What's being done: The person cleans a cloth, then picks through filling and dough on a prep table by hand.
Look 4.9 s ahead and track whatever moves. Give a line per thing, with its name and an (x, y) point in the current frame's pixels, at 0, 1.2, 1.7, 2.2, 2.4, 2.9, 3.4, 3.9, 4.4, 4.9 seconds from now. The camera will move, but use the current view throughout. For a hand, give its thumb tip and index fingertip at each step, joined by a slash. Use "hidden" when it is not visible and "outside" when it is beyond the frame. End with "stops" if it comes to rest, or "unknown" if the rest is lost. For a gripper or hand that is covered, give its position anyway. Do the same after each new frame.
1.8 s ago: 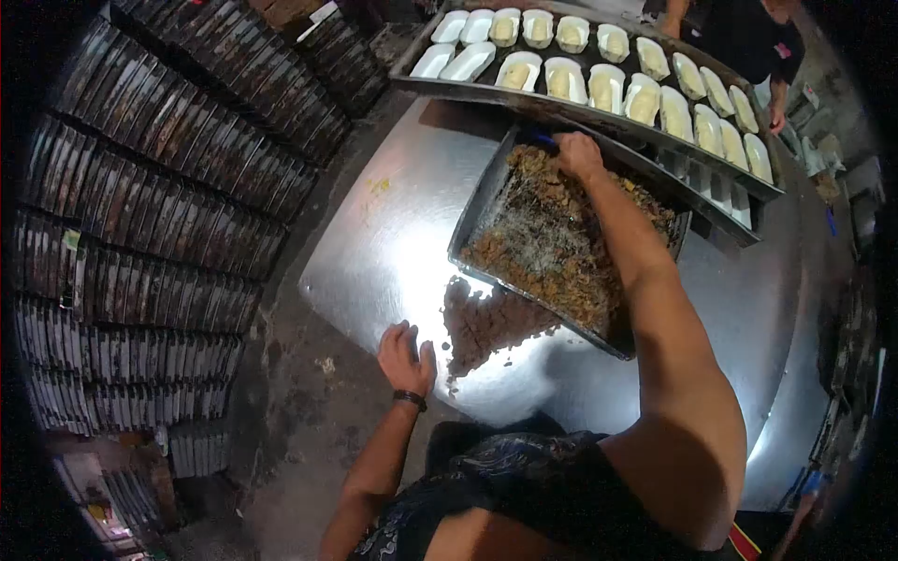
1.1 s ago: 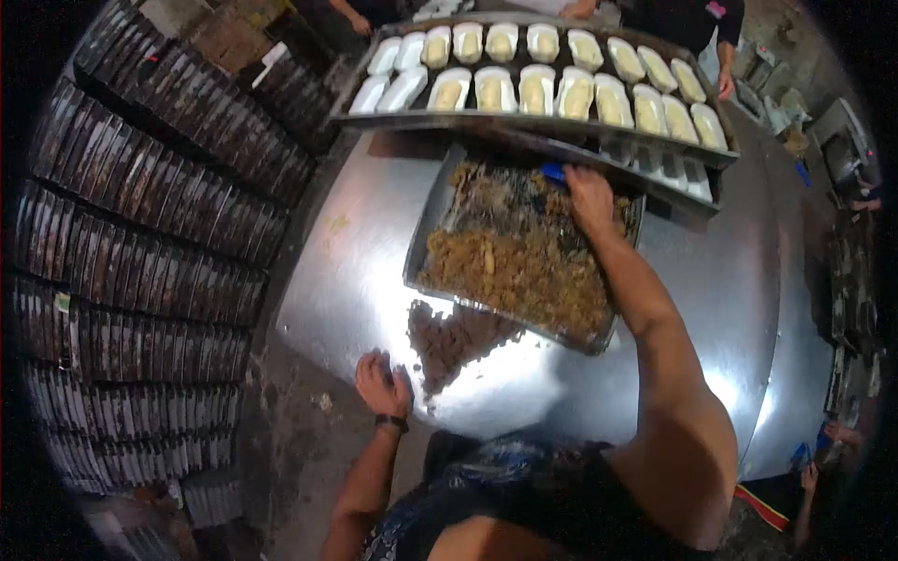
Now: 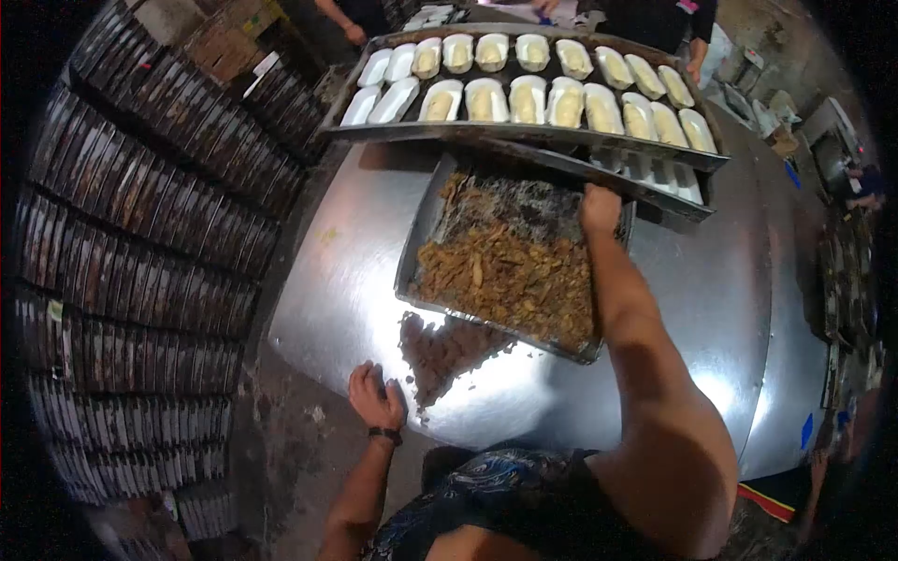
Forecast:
blue plastic scraper: hidden hidden (448, 171) (502, 169) (509, 176) (452, 181) (505, 273) (546, 329) (497, 382) (525, 376)
golden-brown chunky filling: (508, 278) (489, 283) (496, 280) (497, 269) (500, 268) (495, 264) (499, 282) (495, 281) (484, 276) (519, 283)
right hand: (590, 195)/(590, 195) (502, 173)/(509, 171) (481, 182)/(484, 173) (539, 175)/(540, 166) (539, 184)/(541, 176) (501, 183)/(500, 165) (539, 234)/(521, 214) (581, 292)/(578, 278) (556, 318)/(553, 303) (579, 288)/(593, 273)

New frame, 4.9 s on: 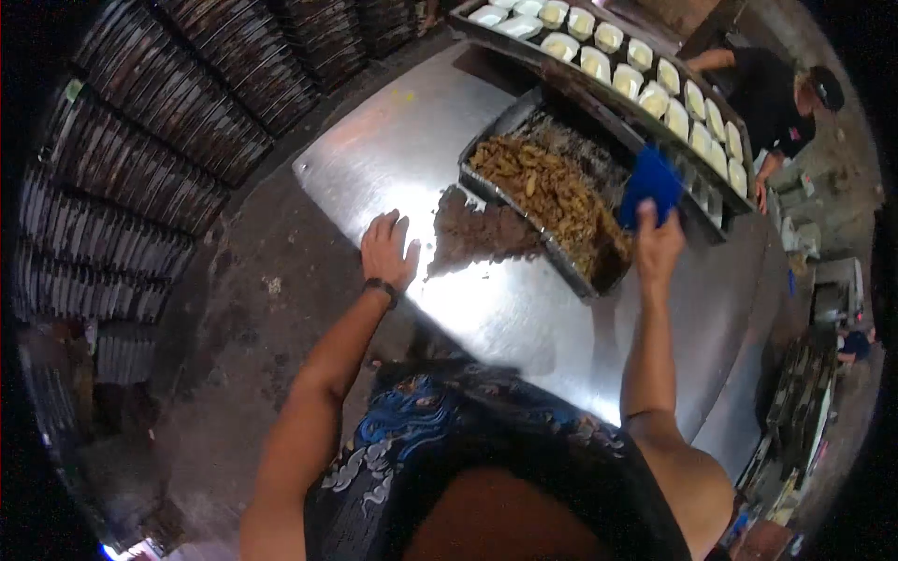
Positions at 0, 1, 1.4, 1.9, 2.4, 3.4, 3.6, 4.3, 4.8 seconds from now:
blue plastic scraper: (650, 187) (429, 338) (338, 490) (338, 490) (338, 490) hidden hidden hidden hidden
left hand: (415, 243)/(404, 220) (351, 430)/(352, 429) (393, 474)/(392, 475) (395, 505)/(397, 504) (407, 454)/(411, 455) (394, 553)/(402, 549) outside outside outside
right hand: (637, 208)/(644, 210) (504, 239)/(523, 219) (396, 332)/(393, 309) (362, 411)/(354, 401) (335, 381)/(324, 367) (312, 477)/(309, 463) (303, 482)/(302, 472) (245, 513)/(245, 507) (231, 528)/(230, 522)

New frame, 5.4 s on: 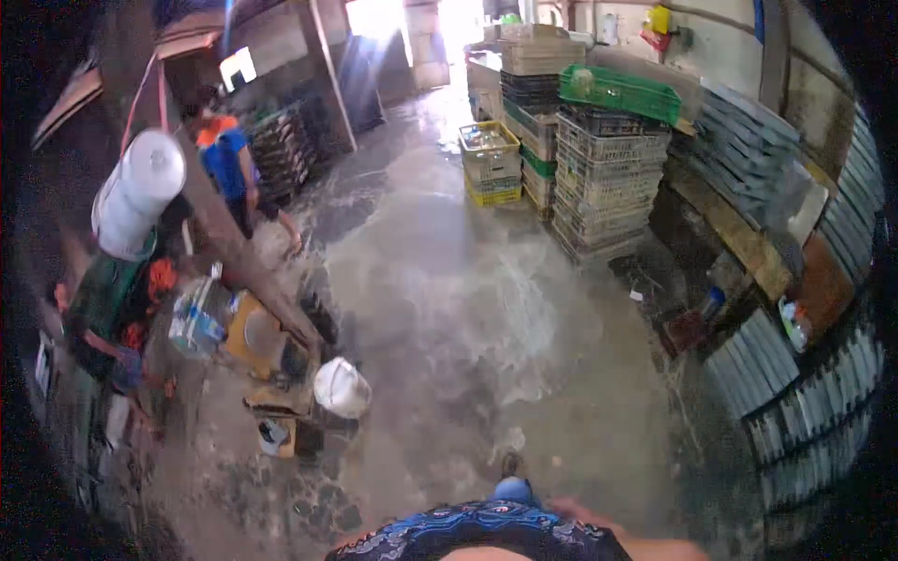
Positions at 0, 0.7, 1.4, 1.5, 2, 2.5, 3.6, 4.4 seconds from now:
left hand: (417, 507)/(413, 505) (424, 445)/(423, 451) (406, 255)/(404, 261) (427, 259)/(422, 266) (443, 227)/(439, 235) (425, 201)/(420, 209) (410, 174)/(407, 180) (405, 141)/(403, 146)
right hand: (540, 507)/(546, 506) (573, 378)/(577, 376) (521, 304)/(527, 312) (539, 317)/(545, 321) (537, 197)/(541, 199) (522, 220)/(527, 224) (460, 139)/(461, 142) (464, 136)/(468, 138)

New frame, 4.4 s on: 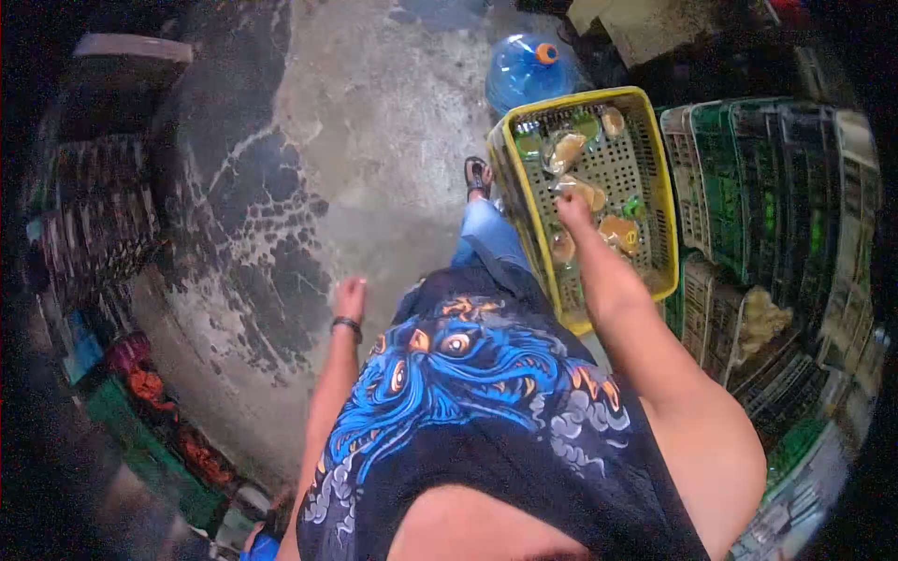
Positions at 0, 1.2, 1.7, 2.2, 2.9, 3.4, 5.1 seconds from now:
plastic-wrapped oval bun: (565, 151) (607, 179) hidden hidden hidden hidden hidden
plastic-wrapped long bread roll: (582, 192) (582, 192) (563, 196) (550, 217) (545, 179) (545, 179) hidden
small plastic-wrapped round pastry: (563, 247) (563, 247) (563, 247) (562, 229) (560, 206) (551, 201) hidden
left hand: (361, 282)/(359, 279) (422, 244)/(417, 249) (401, 242)/(397, 245) (397, 225)/(393, 227) (378, 227)/(372, 225) (439, 261)/(433, 260) (312, 75)/(310, 78)
right hand: (554, 207)/(561, 203) (601, 188)/(610, 176) (572, 205)/(572, 184) (547, 226)/(567, 205) (553, 221)/(572, 211) (543, 214)/(560, 198) (458, 154)/(466, 164)

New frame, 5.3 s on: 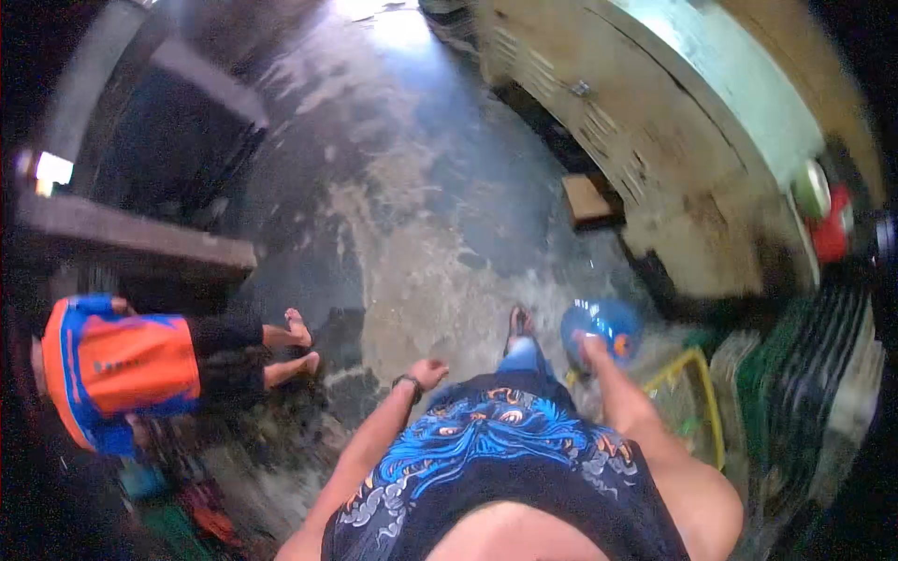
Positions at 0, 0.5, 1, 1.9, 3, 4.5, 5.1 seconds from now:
left hand: (444, 367)/(440, 364) (389, 365)/(387, 369) (289, 174)/(295, 177) (347, 95)/(347, 102) (456, 207)/(457, 208) outside outside
right hand: (574, 336)/(577, 345) outside outside outside (348, 325)/(344, 324) (418, 538)/(417, 535) outside

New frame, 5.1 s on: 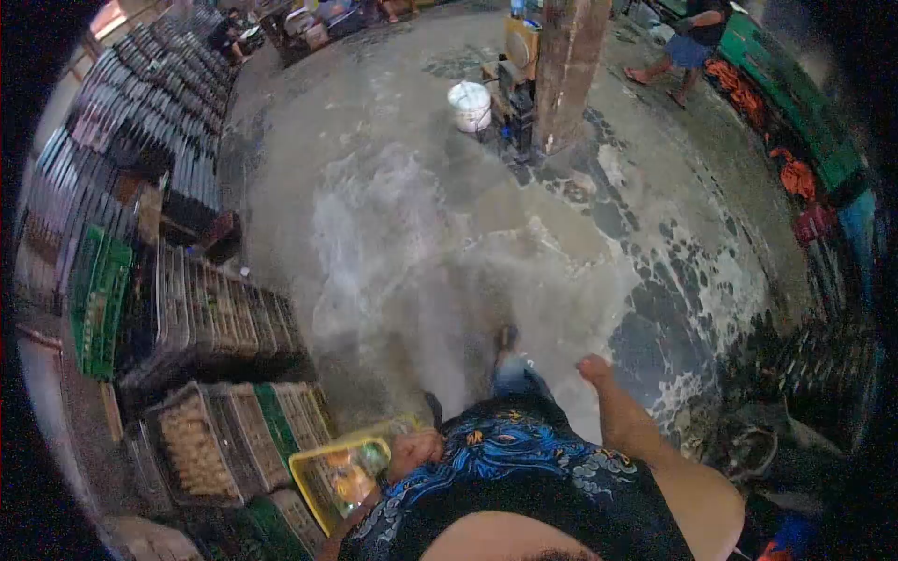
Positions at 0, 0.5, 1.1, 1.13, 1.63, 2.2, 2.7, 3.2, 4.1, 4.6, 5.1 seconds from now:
left hand: (432, 444)/(435, 457) (406, 233)/(418, 249) (370, 90)/(375, 106) (369, 83)/(373, 99) (378, 29)/(375, 38) (364, 12)/(364, 17) outside outside outside outside outside
right hand: (573, 368)/(579, 369) (459, 107)/(454, 115) (536, 179)/(540, 185) (532, 170)/(534, 176) (469, 88)/(471, 92) (426, 52)/(429, 55) (422, 40)/(425, 40) (435, 10)/(437, 12) (378, 11)/(380, 12) outside outside

